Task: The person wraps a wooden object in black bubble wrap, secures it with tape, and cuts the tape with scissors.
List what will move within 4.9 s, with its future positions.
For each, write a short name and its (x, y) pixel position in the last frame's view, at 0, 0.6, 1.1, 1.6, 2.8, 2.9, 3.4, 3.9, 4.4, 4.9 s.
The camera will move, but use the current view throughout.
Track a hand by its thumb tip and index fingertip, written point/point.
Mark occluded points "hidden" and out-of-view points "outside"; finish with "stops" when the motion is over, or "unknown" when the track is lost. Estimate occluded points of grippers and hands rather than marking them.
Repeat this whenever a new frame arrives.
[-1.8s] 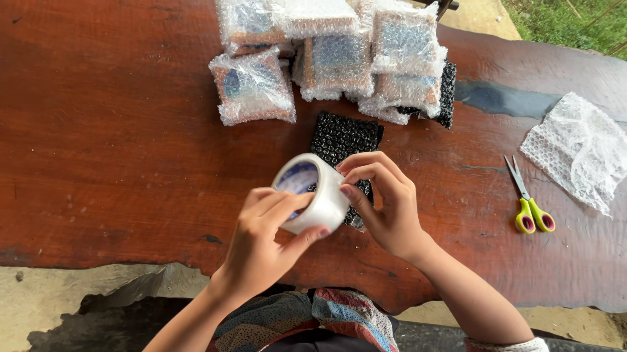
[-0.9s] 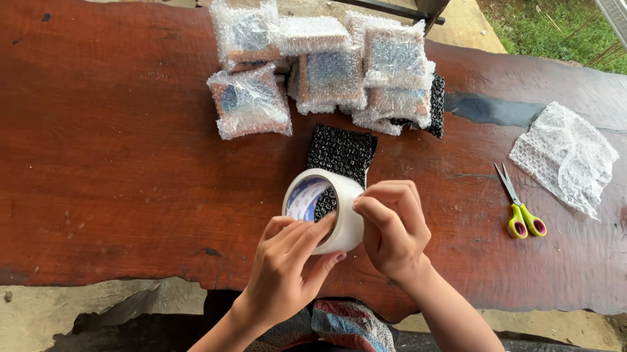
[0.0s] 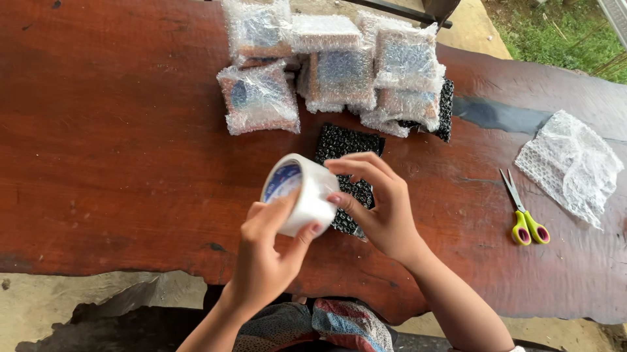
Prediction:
roll of clear tape: (301, 196) (314, 207) (319, 215) (314, 214) (296, 188) (286, 195) (286, 194) (300, 193) stops
left hand: (315, 222)/(304, 187) (330, 236)/(325, 200) (330, 245)/(328, 204) (327, 243)/(325, 203) (325, 209)/(303, 179) (316, 208)/(295, 181) (303, 210)/(279, 176) (319, 214)/(303, 177) (315, 218)/(306, 183) (317, 224)/(312, 185)
right hand: (332, 194)/(332, 163) (352, 178)/(346, 187) (349, 204)/(342, 194) (343, 194)/(343, 187) (367, 200)/(362, 198) (353, 188)/(353, 176) (311, 213)/(316, 167) (324, 186)/(326, 170) (334, 181)/(329, 179) (327, 193)/(331, 192)

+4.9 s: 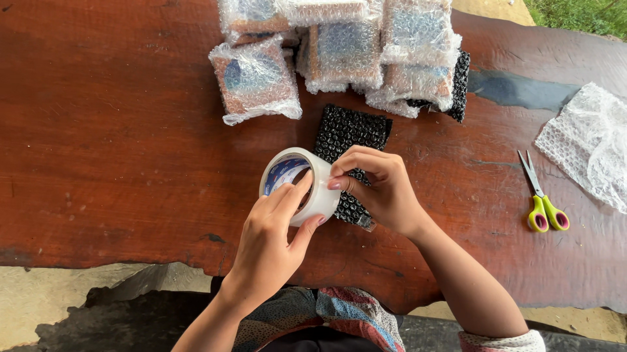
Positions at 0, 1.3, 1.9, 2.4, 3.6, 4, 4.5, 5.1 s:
roll of clear tape: (300, 187) (291, 186) (303, 193) (297, 192) (302, 196) (301, 199) (301, 207) (301, 214)
left hand: (319, 214)/(312, 174) (317, 210)/(310, 173) (319, 217)/(315, 178) (314, 219)/(309, 179) (314, 224)/(312, 184) (312, 226)/(310, 187) (309, 233)/(304, 192) (312, 238)/(322, 194)
right hand: (328, 181)/(332, 181) (327, 175)/(332, 178) (336, 169)/(343, 170) (331, 180)/(331, 175) (339, 168)/(335, 166) (332, 178)/(331, 171) (328, 168)/(327, 174) (329, 177)/(324, 180)

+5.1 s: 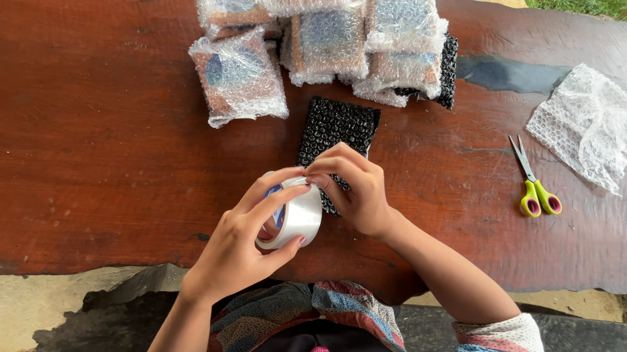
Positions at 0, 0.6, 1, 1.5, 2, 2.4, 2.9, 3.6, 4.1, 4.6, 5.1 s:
roll of clear tape: (287, 211) (284, 213) (283, 174) (283, 157) (276, 150) (278, 155) (278, 157) (280, 158) (282, 160) stops
yellow-green handled scissors: (531, 180) (531, 180) (531, 182) (469, 174) (349, 152) (335, 141) (340, 144) (349, 152) (458, 178) stops
left hand: (299, 235)/(307, 189) (295, 235)/(300, 186) (289, 201)/(292, 140) (289, 171)/(294, 128) (281, 162)/(284, 115) (286, 175)/(287, 118) (288, 179)/(289, 121) (288, 186)/(291, 128) (285, 182)/(293, 129) (287, 181)/(293, 128) (291, 187)/(291, 120)
right hand: (314, 173)/(310, 175) (390, 196)/(385, 177) (530, 202)/(540, 198) (463, 217)/(438, 181) (349, 198)/(355, 151) (341, 185)/(343, 140) (349, 178)/(352, 148) (360, 195)/(359, 154) (464, 219)/(493, 199) (296, 152)/(304, 106) (317, 145)/(316, 119)

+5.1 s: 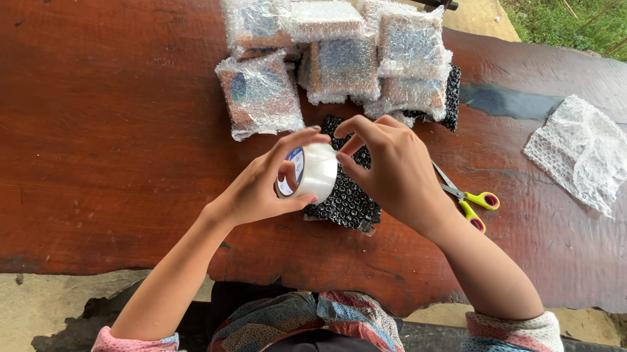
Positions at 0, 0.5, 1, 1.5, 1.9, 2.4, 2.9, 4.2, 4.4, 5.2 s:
roll of clear tape: (308, 172) (300, 165) (246, 165) stops
black bubble-wrapped package: (347, 173) (347, 173) (347, 173) (347, 173) (352, 171) (352, 167) (354, 163) stops
small strip of clear tape: (335, 154) (380, 149) (395, 155) (389, 156) (383, 167) (364, 180) (386, 167) (374, 188) (372, 191) (391, 149)
left hand: (312, 197)/(318, 134) (306, 192)/(295, 136) (290, 188)/(294, 179) (322, 216)/(340, 192) (334, 223)/(350, 207) (338, 227)/(351, 201) (336, 209)/(341, 195) (341, 203)/(346, 199) (340, 200)/(351, 198) (335, 189)/(348, 186)
right hand: (338, 159)/(340, 135) (390, 156)/(399, 137) (387, 205)/(383, 198) (381, 202)/(384, 194) (379, 207)/(375, 202) (376, 211)/(368, 203) (373, 201)/(373, 196) (371, 212)/(377, 202) (369, 213)/(376, 203) (369, 183)/(381, 181)

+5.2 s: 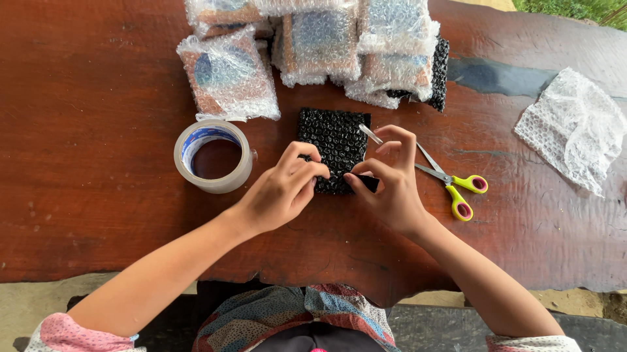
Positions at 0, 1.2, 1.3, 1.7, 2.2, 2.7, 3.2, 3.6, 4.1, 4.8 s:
small strip of clear tape: (369, 134) (335, 171) (336, 172) (333, 170) (332, 166) (335, 162) (332, 168) stops
left hand: (311, 178)/(325, 175) (315, 188)/(315, 173) (315, 189)/(315, 173) (315, 188)/(324, 176) (316, 187)/(320, 178) (316, 187)/(321, 175) (316, 185)/(319, 176) (321, 183)/(325, 179) (317, 182)/(332, 179) (320, 188)/(339, 178)
right hand: (347, 171)/(360, 169) (345, 161)/(338, 163) (344, 162)/(337, 165) (337, 164)/(334, 165) (333, 165)/(330, 159) (347, 174)/(338, 175) (356, 182)/(336, 181) (357, 178)/(335, 166) (363, 178)/(337, 168) (367, 164)/(353, 145)

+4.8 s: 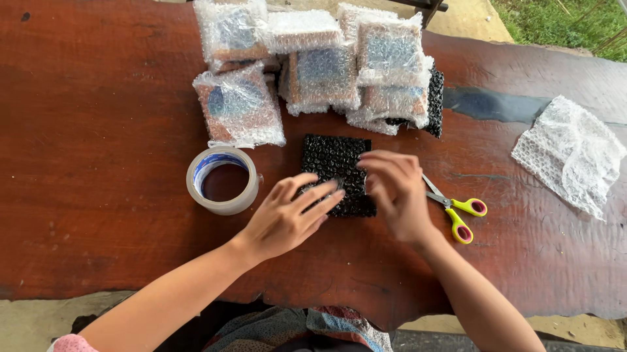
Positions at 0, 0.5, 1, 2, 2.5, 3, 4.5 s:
roll of clear tape: (222, 180) (222, 180) (222, 180) (222, 180) (222, 180) (222, 180) (284, 210)
black bubble-wrapped package: (337, 175) (338, 178) (341, 177) (342, 202) (341, 209) (342, 210) (335, 210)
left hand: (321, 210)/(340, 201) (344, 204)/(326, 154) (328, 166)/(329, 150) (333, 185)/(337, 174) (321, 177)/(336, 160) (324, 183)/(328, 183) (293, 233)/(284, 216)
right hand: (367, 188)/(353, 169) (345, 176)/(344, 154) (341, 164)/(345, 151) (347, 166)/(348, 157) (354, 181)/(356, 177) (348, 187)/(350, 184) (307, 213)/(308, 184)

